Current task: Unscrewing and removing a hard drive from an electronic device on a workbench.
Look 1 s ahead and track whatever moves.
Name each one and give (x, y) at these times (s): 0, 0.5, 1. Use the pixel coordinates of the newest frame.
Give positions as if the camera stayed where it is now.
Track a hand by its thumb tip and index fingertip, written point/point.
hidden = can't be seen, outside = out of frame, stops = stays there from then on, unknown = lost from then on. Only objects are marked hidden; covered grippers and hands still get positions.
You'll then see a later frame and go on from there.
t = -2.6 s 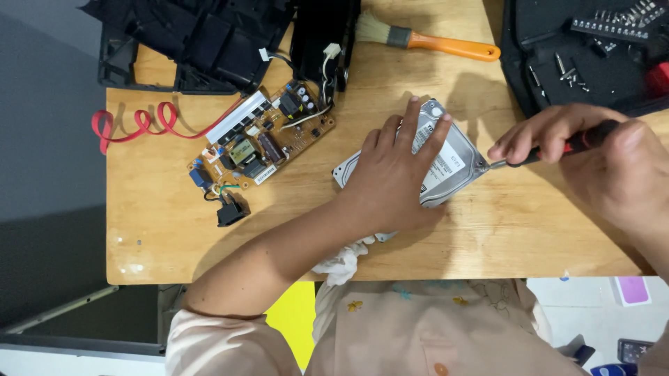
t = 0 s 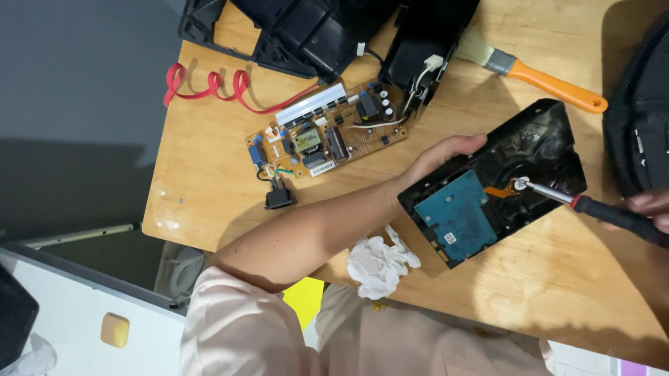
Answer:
left hand: (474, 148)/(496, 146) (490, 152)/(513, 157) (492, 152)/(518, 155)

